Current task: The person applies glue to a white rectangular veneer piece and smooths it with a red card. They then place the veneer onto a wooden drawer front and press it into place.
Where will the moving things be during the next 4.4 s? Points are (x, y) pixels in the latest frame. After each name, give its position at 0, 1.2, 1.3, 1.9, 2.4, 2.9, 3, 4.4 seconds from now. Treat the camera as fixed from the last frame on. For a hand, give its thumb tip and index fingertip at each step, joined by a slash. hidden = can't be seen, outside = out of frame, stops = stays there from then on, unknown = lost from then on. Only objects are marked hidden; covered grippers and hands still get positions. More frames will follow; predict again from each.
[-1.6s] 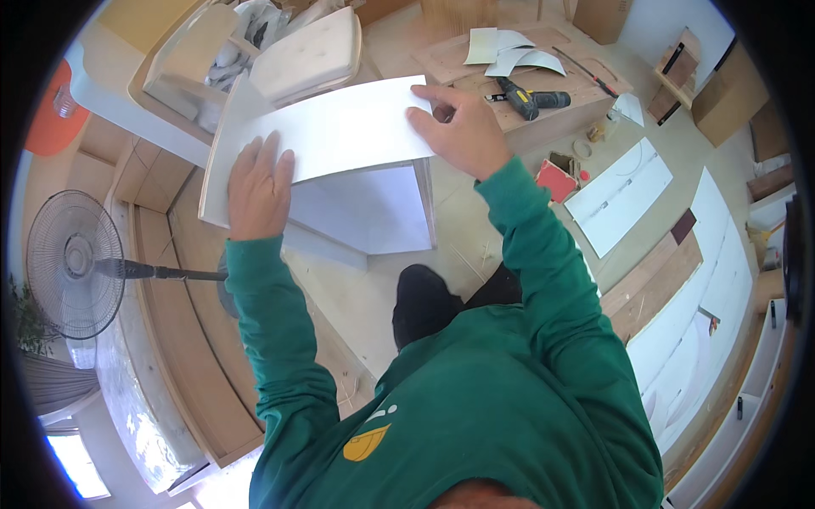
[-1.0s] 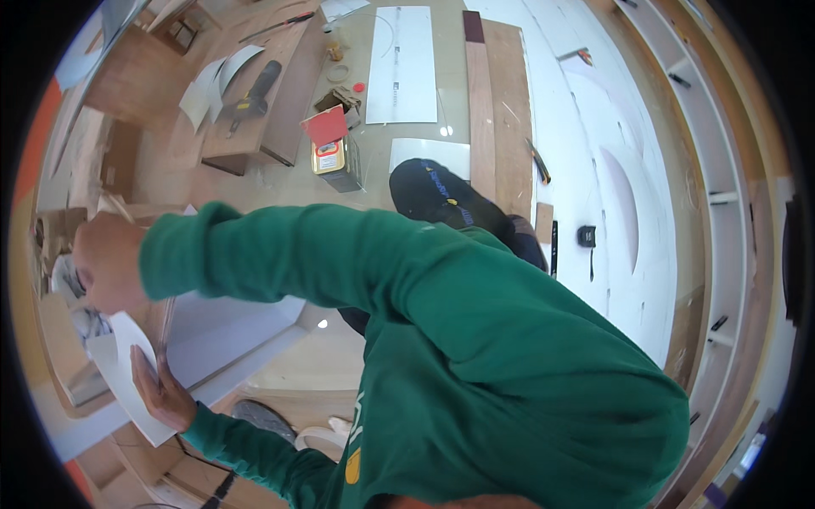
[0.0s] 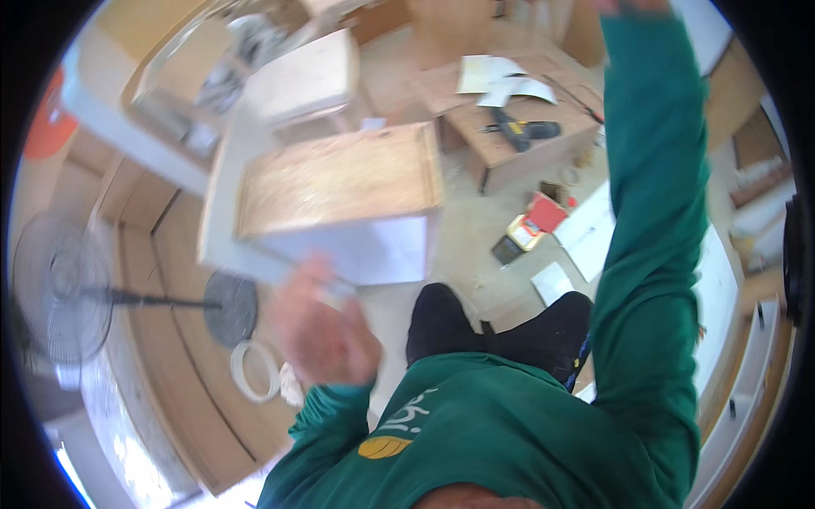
white rectangular veneer piece: hidden (561, 279) (558, 280) (564, 318) (549, 325) (560, 321) (560, 321) (532, 320)
white rectangular veneer piece: (553, 282) (553, 282) (553, 282) (553, 282) (553, 282) (553, 282) (553, 282) (632, 339)
long narrow wood strip: (626, 299) (626, 299) (626, 299) (593, 346) (598, 389) (620, 357) stops
wide plywood board: (607, 353) (607, 353) (607, 353) (607, 353) (607, 353) (586, 358) (581, 359) (591, 293)
left hand: (350, 298)/(304, 279) (492, 253)/(500, 252) (489, 253)/(496, 252) (513, 293)/(514, 294) (496, 298)/(497, 298) (509, 293)/(511, 295) (507, 293)/(509, 295) (497, 344)/(491, 351)
right hand: outside (496, 441)/(503, 450) (488, 434)/(498, 442) (504, 403)/(529, 406) (563, 404)/(581, 406) (544, 386)/(557, 407) (543, 379)/(553, 400) (602, 354)/(616, 356)

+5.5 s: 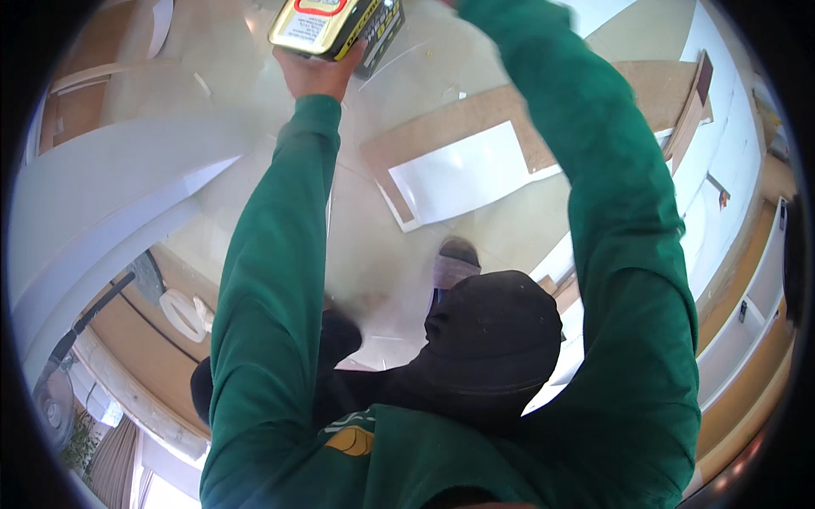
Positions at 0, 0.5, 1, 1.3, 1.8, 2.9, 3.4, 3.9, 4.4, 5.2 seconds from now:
black and yellow adhesive can: (341, 28) (329, 83) (354, 207) (358, 213) (376, 214) (401, 204) (401, 204) (402, 203) (353, 178) (308, 137)
red spreader card: hidden (448, 204) (493, 174) (484, 179) (493, 212) (493, 217) (494, 209) (480, 187) (489, 191) (477, 167)
left hand: (361, 44)/(299, 33) (338, 101)/(264, 76) (335, 231)/(314, 169) (344, 236)/(337, 177) (369, 229)/(376, 174) (381, 221)/(397, 160) (380, 222)/(396, 160) (379, 228)/(383, 161) (334, 193)/(298, 140) (434, 209)/(426, 178)
right hand: outside (457, 210)/(453, 187) (505, 181)/(495, 166) (492, 191)/(489, 178) (502, 219)/(497, 210) (503, 225)/(499, 213) (502, 221)/(501, 205) (491, 213)/(489, 195) (502, 213)/(494, 197) (491, 191)/(486, 175)

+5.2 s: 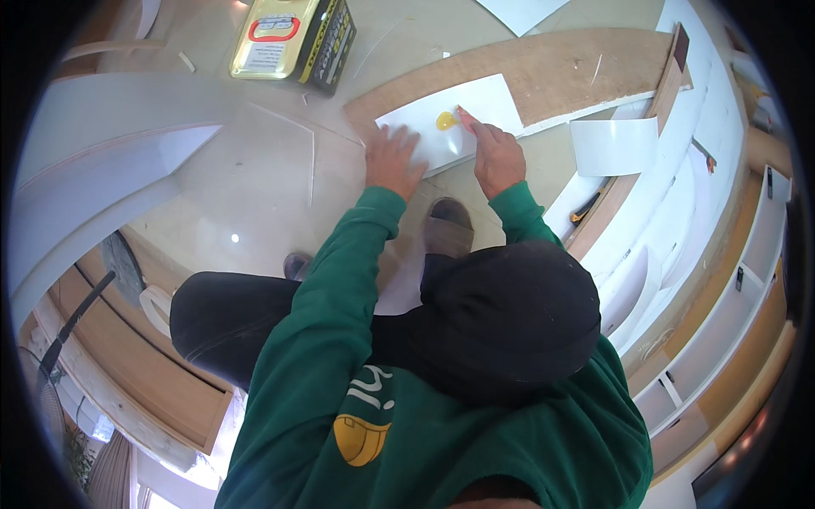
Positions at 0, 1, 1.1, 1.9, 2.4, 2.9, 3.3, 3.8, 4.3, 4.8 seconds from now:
white rectangular veneer piece: (448, 122) (433, 143) (433, 140) (447, 135) (445, 133) (437, 135) stops
red spreader card: (466, 121) (449, 140) (442, 138) (418, 137) (410, 134) (416, 131) (390, 144) (413, 127) (396, 152) (410, 146)
left hand: (422, 168)/(413, 134) (399, 194)/(397, 170) (399, 193)/(397, 169) (401, 193)/(401, 171) stops
right hand: (483, 143)/(477, 127) (460, 163)/(453, 145) (453, 166)/(444, 147) (434, 156)/(414, 139) (428, 150)/(408, 135) (429, 158)/(420, 137) (403, 164)/(388, 145) (428, 148)/(416, 129) (411, 167)/(397, 151) (431, 163)/(420, 146)

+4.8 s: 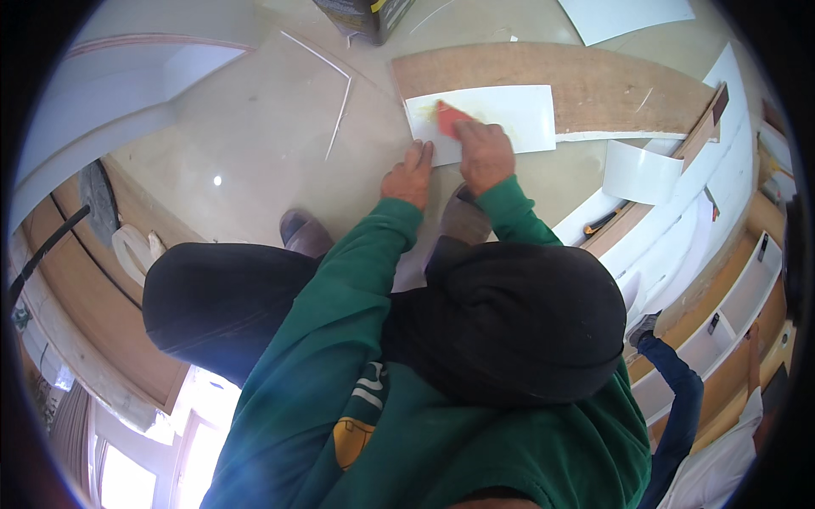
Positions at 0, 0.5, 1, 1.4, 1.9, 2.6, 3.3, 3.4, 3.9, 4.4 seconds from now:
red spreader card: (452, 120) (441, 141) (448, 169) (465, 169) (482, 108) (475, 132) (517, 105) (512, 104) (515, 100) (508, 161)
left hand: (425, 172)/(429, 146) (378, 118)/(376, 104) (418, 97)/(412, 90) (419, 97)/(411, 91) (416, 99)/(407, 93) (417, 98)/(407, 91) (414, 100)/(401, 93) stops
right hand: (469, 143)/(463, 123) (457, 158)/(442, 142) (464, 187)/(450, 171) (486, 181)/(470, 165) (499, 125)/(484, 104) (492, 149)/(479, 132) (534, 125)/(523, 103) (530, 122)/(517, 101) (530, 116)/(520, 96) (524, 176)/(513, 160)

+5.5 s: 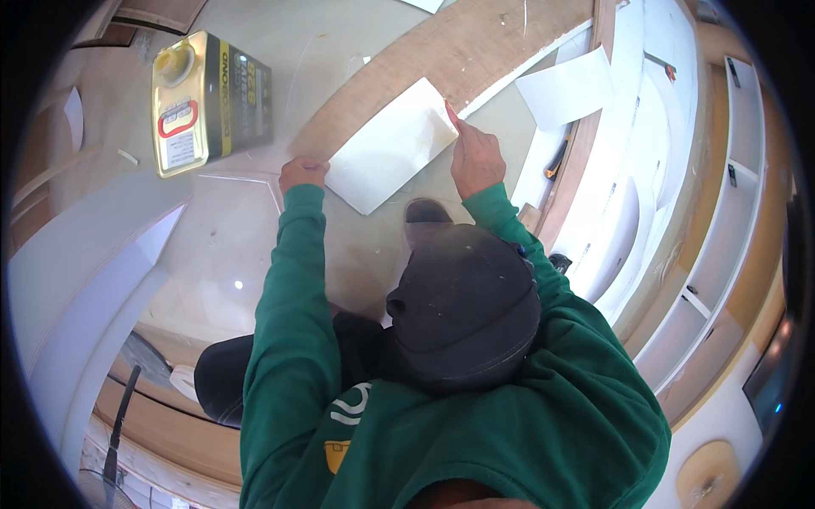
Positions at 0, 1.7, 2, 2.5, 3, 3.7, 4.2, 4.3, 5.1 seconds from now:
white rectangular veneer piece: (390, 146) (387, 156) (398, 139) (395, 142) (400, 141) (401, 76) hidden hidden hidden
red spreader card: (452, 116) (428, 105) (383, 148) (402, 165) (498, 111) outside (625, 227) (652, 255) (564, 44)
left hand: (327, 167)/(316, 166) (327, 170)/(319, 171) (329, 166)/(320, 167) (327, 165)/(318, 166) (342, 154)/(329, 141) (326, 38)/(342, 36) unknown
right hand: (454, 146)/(453, 129) (435, 127)/(431, 112) (409, 163)/(395, 148) (424, 181)/(413, 168) (506, 119)/(498, 108) (672, 31)/outside (651, 282)/(647, 212) (670, 315)/(671, 245) (627, 64)/(589, 45)

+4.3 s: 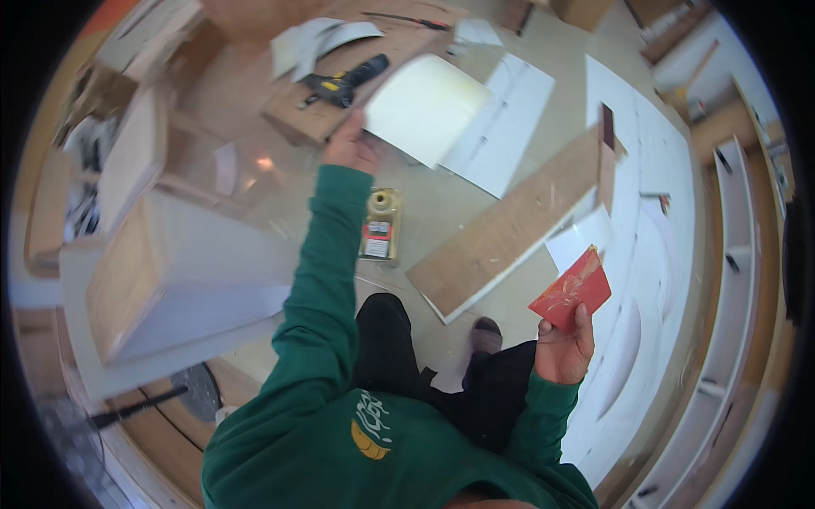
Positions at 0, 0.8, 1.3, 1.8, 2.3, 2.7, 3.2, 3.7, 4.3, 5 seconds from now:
white rectangular veneer piece: (425, 108) (249, 64) (267, 98) (277, 93) stops
white rectangular veneer piece: (577, 239) (577, 239) (577, 239) (577, 239) (577, 239) (577, 239) (581, 239) (576, 253) (466, 276) (471, 271)
red spreader card: (572, 290) (546, 229) (546, 226) (574, 269) (609, 428) (615, 402) (612, 429) (614, 416) (574, 327) (512, 274)
left hand: (356, 111)/(371, 106) (235, 108)/(238, 99) (264, 128)/(265, 126) (321, 159)/(316, 150) (512, 277)/(511, 262) (483, 298)/(483, 290) (545, 245)/(535, 236) (552, 252)/(552, 245) (426, 280)/(422, 266) (419, 277)/(412, 265)
right hand: (585, 308)/(582, 287) (564, 232)/(557, 226) (564, 231)/(555, 225) (593, 297)/(590, 276) (607, 445)/(613, 429) (620, 421)/(622, 405) (614, 446)/(618, 431) (620, 433)/(621, 420) (588, 339)/(578, 326) (523, 279)/(515, 269)

